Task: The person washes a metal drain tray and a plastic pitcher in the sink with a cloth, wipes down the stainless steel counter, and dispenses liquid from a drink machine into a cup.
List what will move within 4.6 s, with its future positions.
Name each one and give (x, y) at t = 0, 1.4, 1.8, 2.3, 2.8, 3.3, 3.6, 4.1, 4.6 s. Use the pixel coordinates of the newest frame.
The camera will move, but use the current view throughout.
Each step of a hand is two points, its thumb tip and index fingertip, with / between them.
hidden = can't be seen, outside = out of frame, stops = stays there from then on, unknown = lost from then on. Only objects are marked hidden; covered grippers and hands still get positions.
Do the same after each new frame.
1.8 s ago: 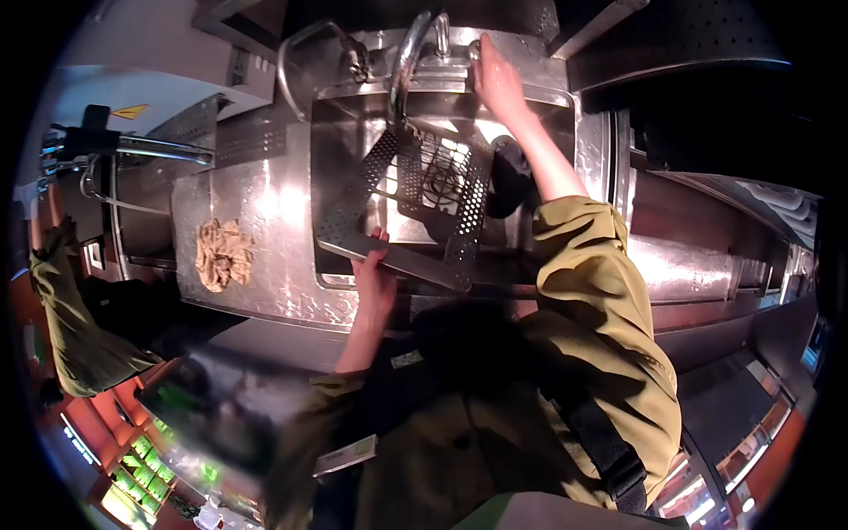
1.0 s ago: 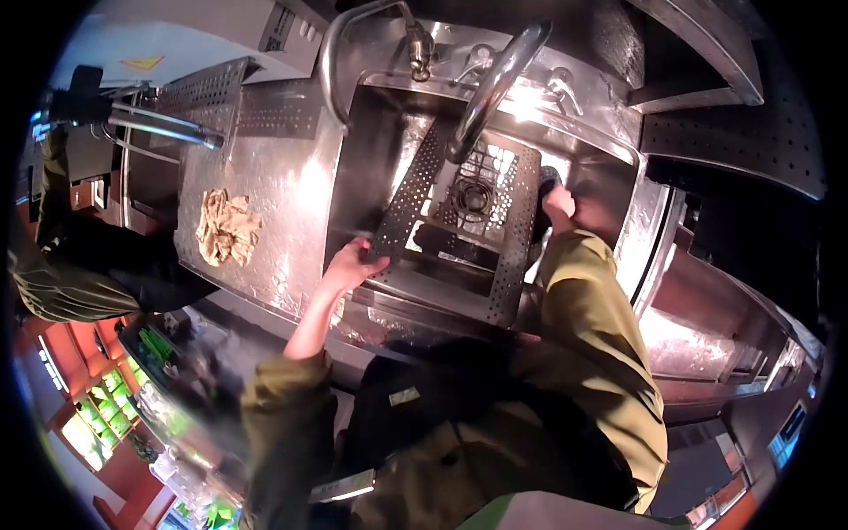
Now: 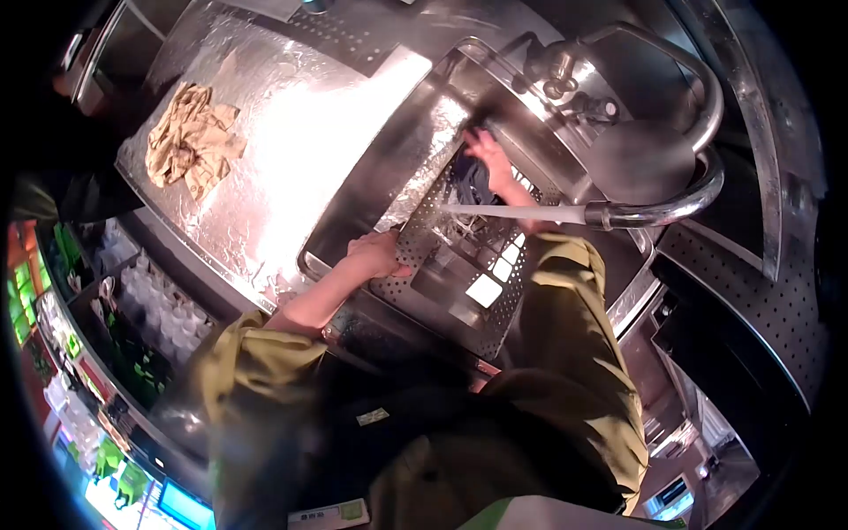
perforated metal drain tray: (464, 252) (477, 261) (482, 264) (465, 233) (470, 234) (476, 231) (465, 213) (475, 238) (474, 234)
dark grey cloth: (472, 176) (459, 245) (477, 176) (473, 235) (483, 177) (528, 169) (501, 136) (542, 201) (514, 229)
left hand: (409, 275)/(392, 235) (407, 303)/(378, 268) (442, 285)/(426, 253) (400, 245)/(389, 203) (419, 246)/(438, 199) (423, 238)/(446, 193) (423, 239)/(447, 192) (419, 238)/(443, 192) (420, 232)/(445, 187)
right hand: (466, 159)/(463, 144) (412, 275)/(406, 247) (447, 191)/(453, 169) (456, 262)/(457, 247) (450, 197)/(458, 169) (489, 155)/(491, 139) (459, 131)/(461, 116) (523, 209)/(530, 196) (518, 223)/(527, 206)

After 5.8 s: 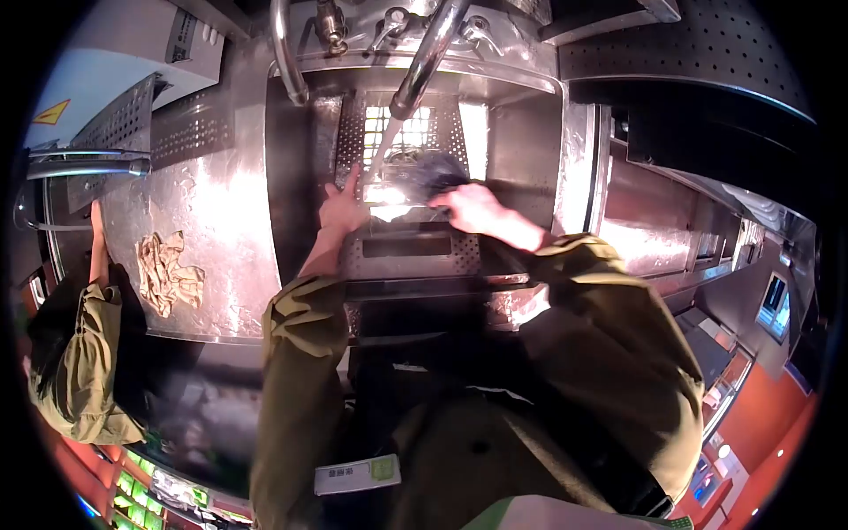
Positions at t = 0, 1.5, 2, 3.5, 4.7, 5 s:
perforated metal drain tray: (405, 192) (428, 172) (424, 143) (421, 234) (405, 175) (415, 180)
dark grey cloth: (424, 175) (534, 172) (434, 170) (483, 275) (432, 111) (440, 110)
left hand: (364, 211)/(353, 167) (336, 183)/(338, 178) (372, 184)/(375, 182) (345, 197)/(359, 200) (381, 195)/(348, 173) (376, 198)/(359, 171)
right hand: (452, 221)/(431, 208) (535, 145)/(527, 144) (437, 155)/(465, 136) (503, 305)/(483, 271) (395, 114)/(394, 102) (440, 111)/(445, 105)

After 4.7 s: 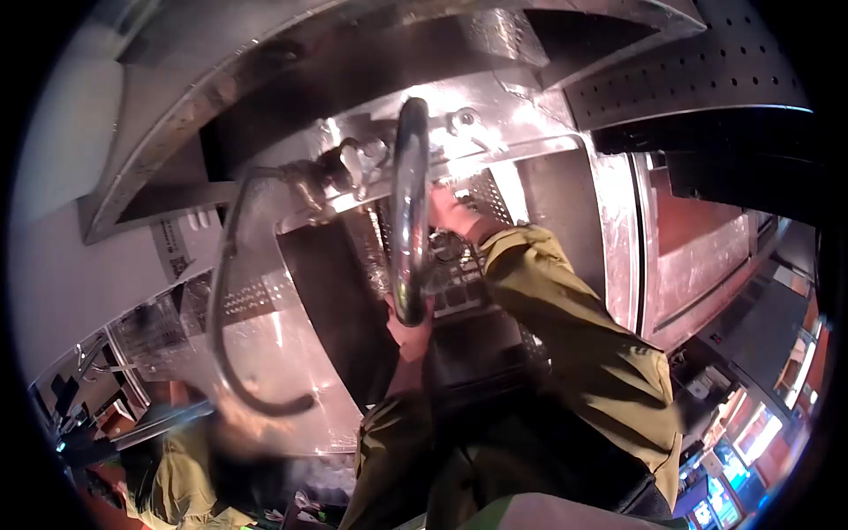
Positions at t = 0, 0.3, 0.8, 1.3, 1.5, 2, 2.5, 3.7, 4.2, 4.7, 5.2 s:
perforated metal drain tray: (450, 272) (461, 274) (456, 272) (464, 275) (463, 275) (467, 281) (468, 280) (461, 287) (448, 288) (455, 279) (469, 281)
dark grey cloth: (457, 195) (466, 185) (493, 229) (508, 284) (485, 225) (473, 200) (468, 188) (482, 258) (417, 219) (416, 200) (486, 195)
left hand: (432, 298)/(394, 286) (429, 301)/(404, 279) (431, 298)/(405, 272) (431, 301)/(405, 275) (432, 301)/(407, 280) (432, 298)/(407, 273) (421, 298)/(404, 270) (432, 300)/(407, 274) (399, 292)/(397, 290) (421, 299)/(399, 284) (433, 294)/(387, 281)
right hand: (421, 212)/(416, 196) (466, 187)/(469, 176) (483, 258)/(489, 228) (505, 278)/(506, 262) (487, 232)/(489, 210) (476, 210)/(477, 195) (475, 189)/(472, 175) (460, 285)/(460, 279) (405, 249)/(391, 235) (395, 223)/(387, 210) (483, 219)/(479, 201)

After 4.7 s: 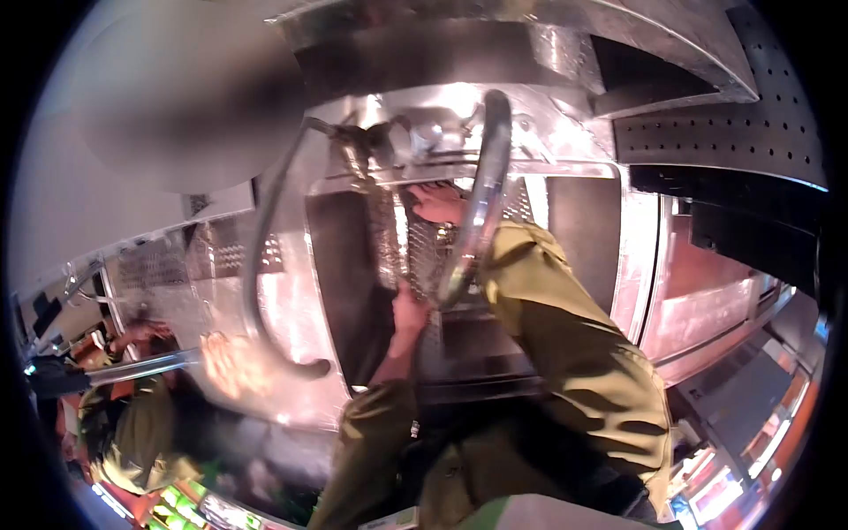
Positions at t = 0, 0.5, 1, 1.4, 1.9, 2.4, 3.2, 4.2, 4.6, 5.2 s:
perforated metal drain tray: (466, 278) (479, 283) (469, 297) (473, 285) (468, 280) (472, 285) (471, 281) (466, 285) (464, 286) (476, 286)
dark grey cloth: (444, 193) (513, 204) (435, 231) (427, 351) (458, 355) (535, 327) (456, 301) (471, 199) (490, 230) (519, 282)
left hand: (429, 291)/(410, 272) (442, 289)/(400, 266) (392, 286)/(420, 297) (418, 295)/(419, 294) (417, 303)/(411, 293) (416, 304)/(413, 296) (416, 305)/(412, 294) (417, 305)/(415, 298) (416, 307)/(414, 298) (425, 308)/(417, 298)
right hand: (419, 211)/(414, 197) (506, 226)/(504, 208) (442, 245)/(440, 236) (439, 375)/(432, 375) (459, 367)/(450, 360) (546, 357)/(546, 350) (472, 318)/(456, 308) (455, 219)/(459, 205) (436, 208)/(425, 192) (528, 314)/(527, 300)

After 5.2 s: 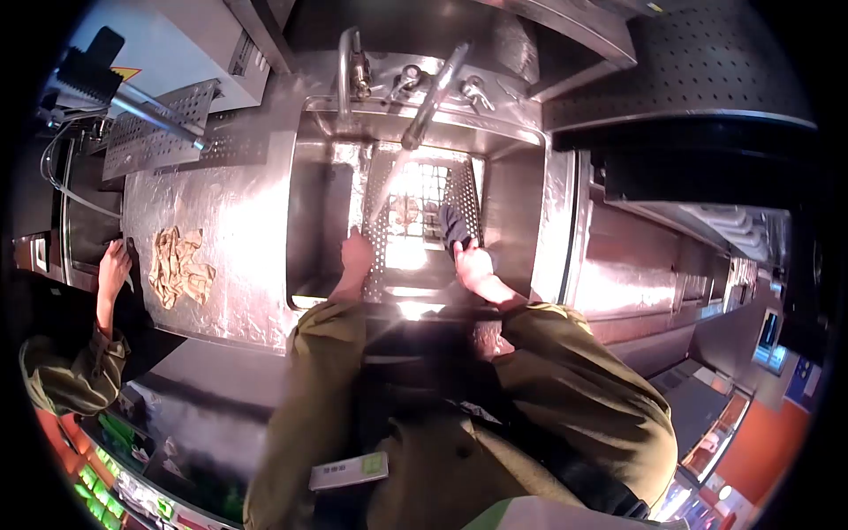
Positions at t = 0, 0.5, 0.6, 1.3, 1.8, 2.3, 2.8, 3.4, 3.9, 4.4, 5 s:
perforated metal drain tray: (417, 225) (428, 235) (438, 235) (377, 193) (364, 201) (413, 231) (349, 252) (339, 311) (307, 293) (320, 293) (298, 316)
dark grey cloth: (454, 228) (515, 245) (530, 247) (429, 206) (418, 226) (452, 233) (416, 241) (434, 213) (411, 220) (425, 239) (437, 229)
left hand: (369, 239)/(363, 231) (411, 272)/(399, 270) (420, 267)/(410, 248) (348, 200)/(349, 184) (315, 221)/(308, 215) (412, 226)/(410, 200) (314, 290)/(306, 289) (243, 427)/(234, 414) (195, 411)/(190, 396) (279, 318)/(278, 242) (269, 331)/(265, 253)
right hand: (461, 257)/(460, 246) (543, 256)/(538, 225) (566, 254)/(555, 216) (408, 182)/(426, 159) (428, 154)/(443, 165) (459, 155)/(451, 166) (418, 180)/(408, 185) (472, 171)/(447, 182) (436, 200)/(415, 208) (441, 202)/(420, 204) (407, 179)/(398, 189)

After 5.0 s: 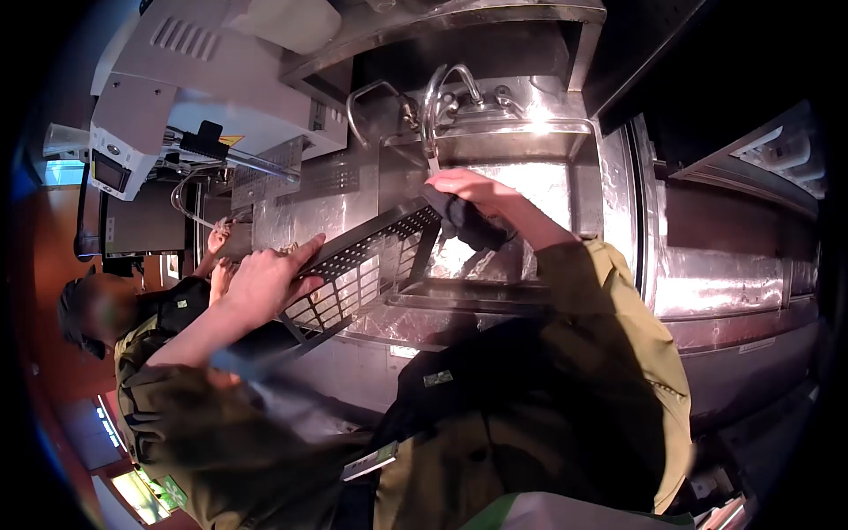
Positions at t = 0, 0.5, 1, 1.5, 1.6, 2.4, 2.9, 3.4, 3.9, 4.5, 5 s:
perforated metal drain tray: (347, 281) (347, 280) (352, 267) (354, 260) (355, 259) (363, 256) (355, 257) (359, 261) (363, 256) (365, 266) (369, 272)
dark grey cloth: (473, 221) (476, 219) (483, 209) (479, 202) (483, 197) (482, 201) (475, 202) (479, 206) (485, 200) (466, 218) (469, 237)
left hand: (317, 282)/(319, 235) (310, 285)/(312, 240) (317, 269)/(321, 225) (319, 253)/(323, 213) (321, 253)/(325, 214) (328, 254)/(332, 214) (323, 260)/(323, 222) (324, 262)/(326, 225) (323, 265)/(324, 225) (308, 292)/(305, 250) (298, 319)/(287, 284)
right hand: (438, 184)/(435, 193) (445, 194)/(440, 199) (456, 184)/(445, 188) (450, 177)/(444, 180) (450, 177)/(444, 180) (452, 182)/(431, 181) (447, 183)/(426, 183) (454, 189)/(433, 183) (456, 185)/(439, 179) (446, 185)/(427, 183) (443, 218)/(427, 220)

